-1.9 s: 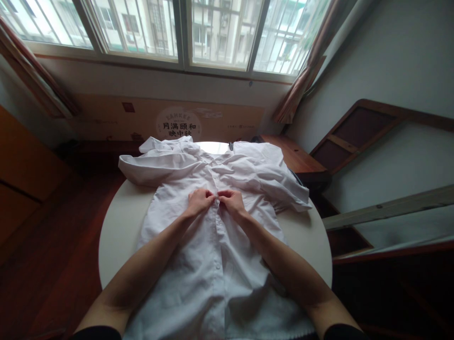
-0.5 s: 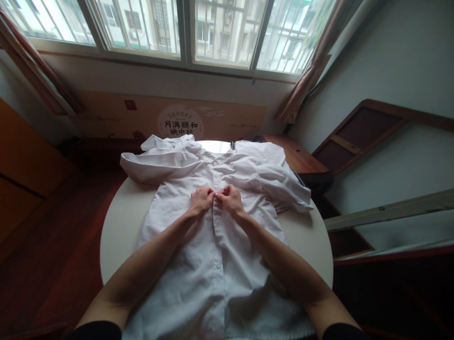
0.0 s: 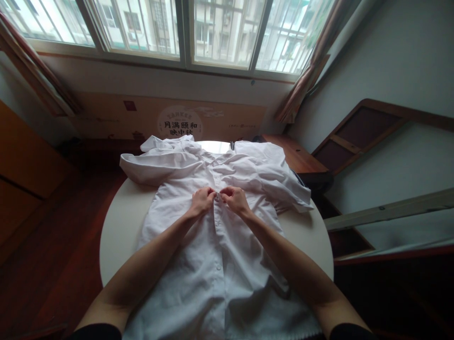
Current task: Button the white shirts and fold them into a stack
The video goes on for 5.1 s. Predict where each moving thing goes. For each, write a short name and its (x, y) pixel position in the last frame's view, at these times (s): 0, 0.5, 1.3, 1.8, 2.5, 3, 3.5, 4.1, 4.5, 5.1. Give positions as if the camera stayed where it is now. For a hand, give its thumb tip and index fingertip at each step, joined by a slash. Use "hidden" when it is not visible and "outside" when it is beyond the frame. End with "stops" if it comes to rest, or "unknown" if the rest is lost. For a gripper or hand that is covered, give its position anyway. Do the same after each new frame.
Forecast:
white button-up shirt: (217, 222) (218, 221) (218, 222) (218, 222) (218, 223) (217, 223) (217, 223) (217, 223) (219, 223) (221, 209)
left hand: (215, 192)/(216, 197) (215, 195)/(219, 197) (216, 195)/(212, 194) (214, 196)/(209, 195) (213, 193)/(209, 193) (213, 193)/(208, 192) (214, 195)/(209, 193) (212, 196)/(215, 194) (216, 199)/(220, 191) (205, 191)/(204, 179)
right hand: (222, 194)/(220, 194) (219, 196)/(216, 197) (223, 197)/(219, 199) (220, 197)/(217, 197) (217, 197)/(215, 198) (218, 195)/(217, 197) (217, 195)/(218, 198) (224, 195)/(225, 194) (261, 186)/(260, 181) (269, 151)/(266, 152)

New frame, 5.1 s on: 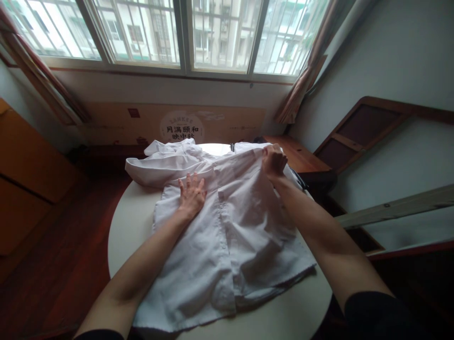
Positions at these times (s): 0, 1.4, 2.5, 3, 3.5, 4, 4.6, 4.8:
left hand: (206, 191)/(205, 180) (221, 213)/(220, 214) (220, 209)/(220, 213) (220, 208)/(218, 213) (219, 208)/(219, 212) (218, 208)/(218, 214) (219, 204)/(218, 210) (219, 205)/(216, 214)
right hand: (266, 151)/(264, 152) (231, 213)/(227, 212) (226, 209)/(224, 214) (226, 211)/(221, 209) (222, 208)/(221, 206) (222, 211)/(221, 212) (220, 206)/(225, 207) (222, 209)/(223, 211)

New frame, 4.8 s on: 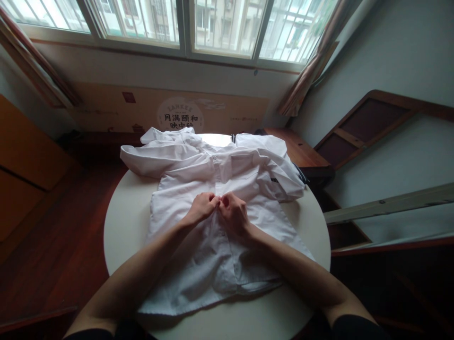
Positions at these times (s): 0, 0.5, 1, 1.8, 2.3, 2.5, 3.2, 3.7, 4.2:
white button-up shirt: (219, 200) (219, 200) (219, 199) (217, 191) (216, 195) stops
left hand: (219, 197)/(215, 207) (218, 196)/(215, 203) (207, 196)/(197, 191) (196, 175)/(195, 175) (216, 220)/(212, 217) (214, 227)/(212, 216) (212, 216)/(208, 219) (214, 213)/(212, 217) (213, 214)/(214, 215)
right hand: (223, 202)/(223, 204) (222, 199)/(229, 196) (236, 189)/(241, 181) (245, 176)/(243, 177) (220, 223)/(221, 216) (228, 230)/(229, 215) (228, 210)/(228, 215) (224, 212)/(222, 204) (231, 205)/(227, 198)

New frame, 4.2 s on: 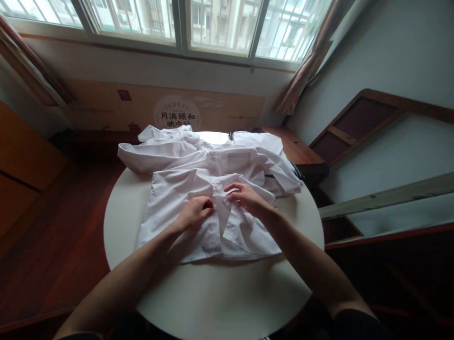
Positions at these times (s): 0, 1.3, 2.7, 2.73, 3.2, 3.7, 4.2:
white button-up shirt: (214, 192) (214, 192) (216, 190) (216, 191) (216, 204) (218, 202) (218, 191)
left hand: (212, 210)/(213, 211) (213, 207)/(213, 213) (211, 208)/(211, 209) (212, 209)/(212, 208) (218, 259)/(214, 220) (202, 165)/(199, 156) (175, 137)/(171, 139)
right hand: (230, 200)/(226, 193) (218, 207)/(221, 206) (216, 207)/(226, 205) (216, 207)/(225, 205) (240, 256)/(236, 222) (254, 165)/(256, 158) (257, 151)/(256, 152)

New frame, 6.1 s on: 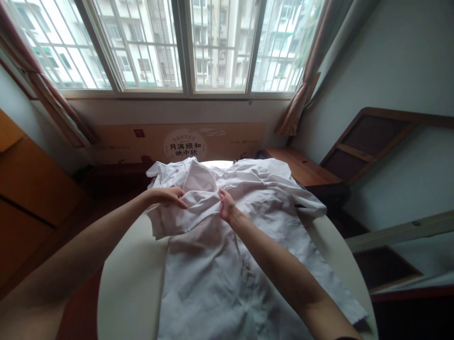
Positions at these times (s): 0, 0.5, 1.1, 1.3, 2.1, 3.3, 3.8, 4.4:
white button-up shirt: (238, 241) (239, 239) (236, 229) (236, 228) (237, 228) (237, 229) stops
left hand: (192, 211)/(192, 208) (195, 182)/(211, 172) (186, 161)/(185, 163) (184, 158)/(182, 160) (185, 175)/(198, 178) (172, 156)/(166, 152) (175, 174)/(172, 179) (201, 206)/(200, 190)

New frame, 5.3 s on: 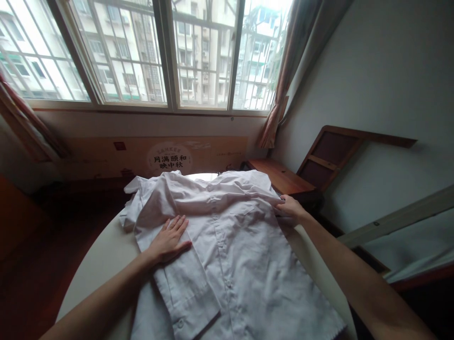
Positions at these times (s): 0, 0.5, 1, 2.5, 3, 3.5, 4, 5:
white button-up shirt: (222, 247) (225, 250) (226, 251) (224, 247) (222, 246) (220, 244) (218, 242) (216, 241)
right hand: (278, 204)/(280, 197) (254, 192)/(251, 195) (271, 236)/(270, 230) (273, 219)/(270, 223) unknown

